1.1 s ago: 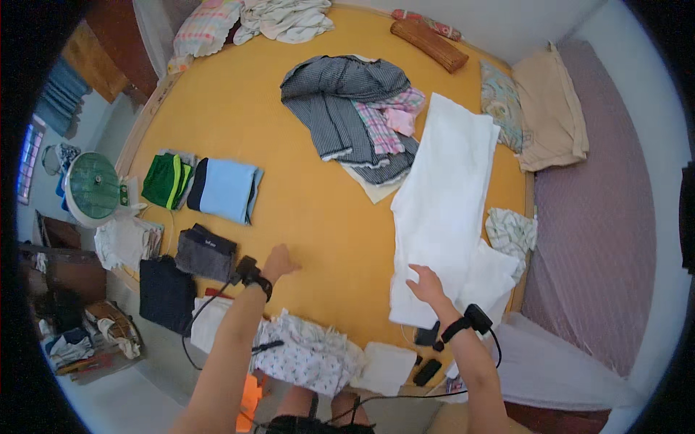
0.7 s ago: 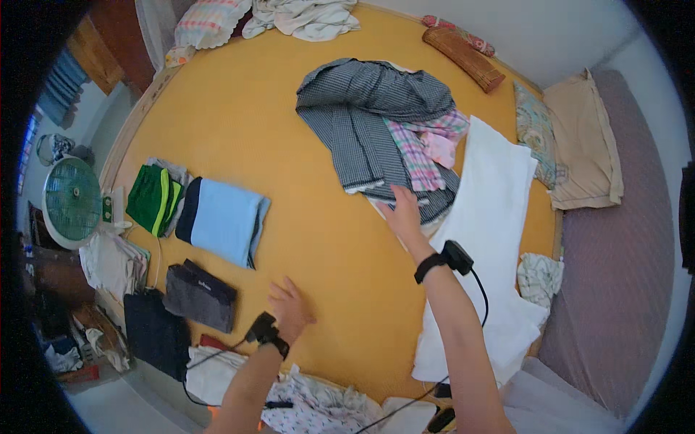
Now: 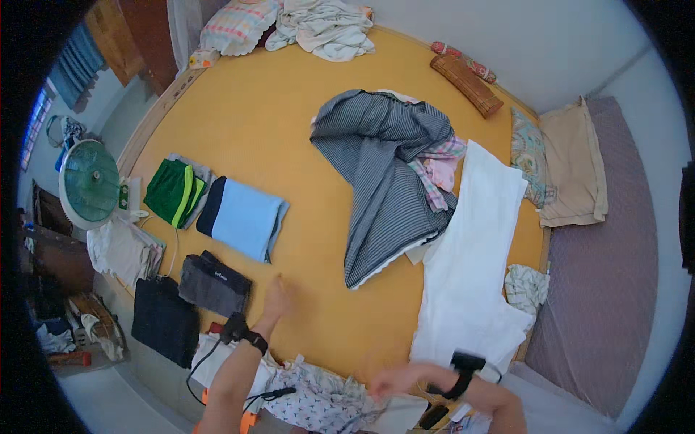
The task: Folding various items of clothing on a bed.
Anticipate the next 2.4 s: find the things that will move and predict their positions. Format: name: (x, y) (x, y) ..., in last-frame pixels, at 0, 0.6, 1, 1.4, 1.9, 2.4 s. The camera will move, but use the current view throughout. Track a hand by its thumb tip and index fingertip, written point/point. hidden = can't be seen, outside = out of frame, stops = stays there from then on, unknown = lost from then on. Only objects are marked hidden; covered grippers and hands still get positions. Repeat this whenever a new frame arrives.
dark checkered shirt: (382, 174) (371, 169) (356, 167) (354, 251) (348, 247) (373, 301)
left hand: (297, 288)/(279, 275) (306, 324)/(289, 292) (302, 315)/(289, 290) (285, 260)/(272, 256) (293, 267)/(290, 272) (309, 243)/(307, 251)
right hand: (384, 386)/(379, 384) (368, 161)/(379, 157) (445, 244)/(442, 279) (391, 328)/(392, 316) (294, 309)/(316, 289) (369, 291)/(379, 277)

